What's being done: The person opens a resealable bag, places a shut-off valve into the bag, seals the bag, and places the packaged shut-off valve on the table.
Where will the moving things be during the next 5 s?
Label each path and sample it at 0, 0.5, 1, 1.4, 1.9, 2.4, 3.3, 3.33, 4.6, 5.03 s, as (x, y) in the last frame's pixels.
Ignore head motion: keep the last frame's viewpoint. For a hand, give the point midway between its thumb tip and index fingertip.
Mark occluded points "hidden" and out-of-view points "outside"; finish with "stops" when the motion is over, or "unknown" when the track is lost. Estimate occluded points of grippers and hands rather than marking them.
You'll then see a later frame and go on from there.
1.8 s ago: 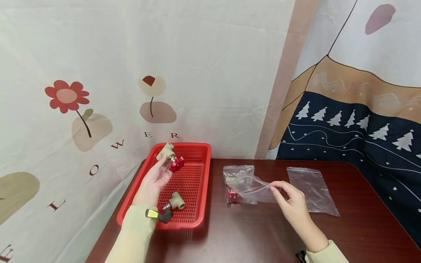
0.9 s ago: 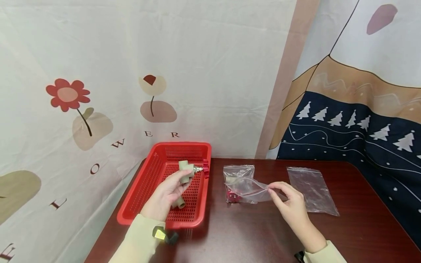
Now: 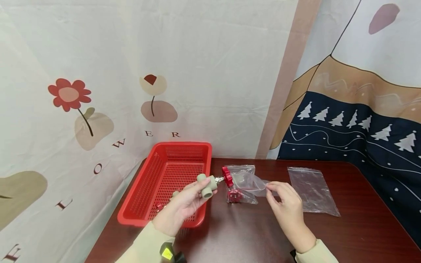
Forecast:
beige shut-off valve with red handwheel: (214, 182) (222, 184) (226, 189) (228, 193) (229, 192) (231, 194) (234, 192) (234, 192) (236, 192) (238, 195)
clear resealable plastic bag: (250, 184) (251, 187) (254, 190) (257, 190) (256, 187) (257, 185) (256, 189) (256, 189) (251, 186) (250, 189)
left hand: (205, 179) (214, 182) (218, 187) (219, 190) (219, 187) (222, 189) (221, 188) (221, 188) (224, 191) (226, 193)
right hand: (262, 188) (257, 189) (253, 189) (250, 189) (246, 192) (243, 194) (237, 196) (236, 196) (237, 196) (240, 194)

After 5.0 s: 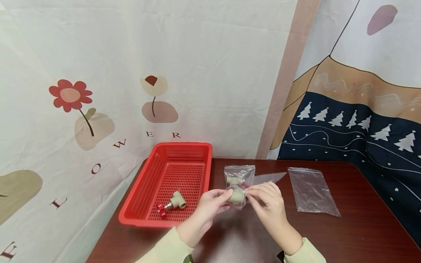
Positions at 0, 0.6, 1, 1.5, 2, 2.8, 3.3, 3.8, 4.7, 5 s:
beige shut-off valve with red handwheel: (238, 194) (241, 198) (245, 211) (248, 211) (247, 205) (245, 211) (235, 218) (244, 220) stops
clear resealable plastic bag: (250, 188) (245, 199) (248, 204) (249, 204) (249, 201) (243, 208) (236, 212) (243, 214) stops
left hand: (226, 192) (230, 198) (224, 194) (223, 195) (224, 200) (237, 196) stops
right hand: (240, 193) (249, 188) (254, 184) (253, 185) (252, 184) (242, 192) (241, 192) (237, 196) stops

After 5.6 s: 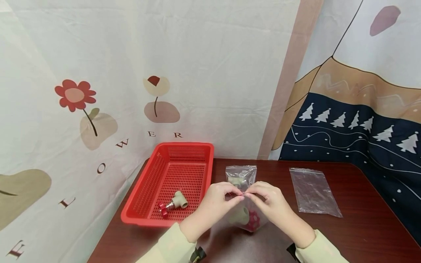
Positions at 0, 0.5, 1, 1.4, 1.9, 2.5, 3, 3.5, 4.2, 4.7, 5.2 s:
beige shut-off valve with red handwheel: (245, 218) (244, 218) (247, 218) (243, 216) (242, 216) (244, 215) (243, 211) stops
clear resealable plastic bag: (245, 213) (244, 214) (245, 212) (245, 210) (244, 210) (245, 209) (245, 205) stops
left hand: (238, 197) (238, 198) (238, 197) (238, 195) (238, 195) (236, 197) (229, 197) (223, 198) (215, 198) (211, 198) (209, 197)
right hand: (239, 197) (239, 197) (241, 195) (242, 191) (240, 193) (241, 192) (247, 186) (251, 183) stops

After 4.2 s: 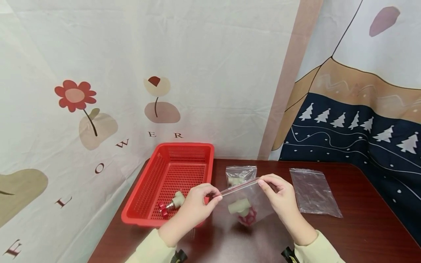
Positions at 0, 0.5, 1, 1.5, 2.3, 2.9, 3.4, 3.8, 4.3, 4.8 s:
beige shut-off valve with red handwheel: (242, 210) (242, 210) (243, 209) (268, 205) (276, 201) (269, 198) (268, 193) (268, 191) (270, 189) (272, 189)
clear resealable plastic bag: (245, 204) (245, 204) (245, 203) (267, 199) (277, 195) (274, 193) (271, 187) (272, 184) (275, 183) (277, 184)
left hand: (215, 198) (212, 198) (209, 198) (159, 178) (127, 193) (129, 194) (128, 194) stops
right hand: (253, 182) (252, 182) (252, 184) (271, 181) (281, 177) (278, 169) (271, 161) (268, 159) (279, 160) unknown

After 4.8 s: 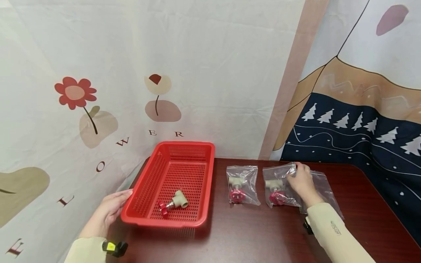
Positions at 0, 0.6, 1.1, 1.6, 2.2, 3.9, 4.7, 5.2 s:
clear resealable plastic bag: (317, 193) (317, 193) (317, 193) (317, 193) (317, 193) hidden (306, 170) (273, 189)
left hand: (126, 192) (125, 192) (125, 192) (125, 192) (125, 193) (126, 192) (126, 182) (185, 177)

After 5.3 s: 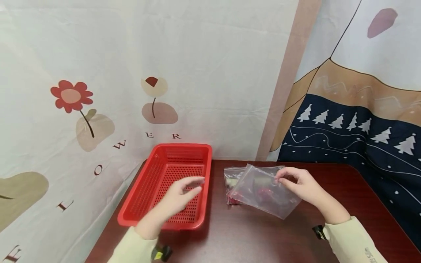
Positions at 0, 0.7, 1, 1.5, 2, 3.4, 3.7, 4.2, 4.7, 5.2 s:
clear resealable plastic bag: (266, 191) (257, 205) (256, 203) (257, 209) (257, 205) (249, 205) (242, 210) (254, 202) (241, 189) (240, 190)
left hand: (196, 183) (226, 206) (228, 208) (235, 207) (236, 208) (231, 210) (218, 207) (226, 200) (225, 207) (234, 207)
right hand: (272, 180) (256, 185) (252, 182) (235, 196) (233, 199) (235, 196) (253, 192) (235, 198) (245, 196) (240, 193)

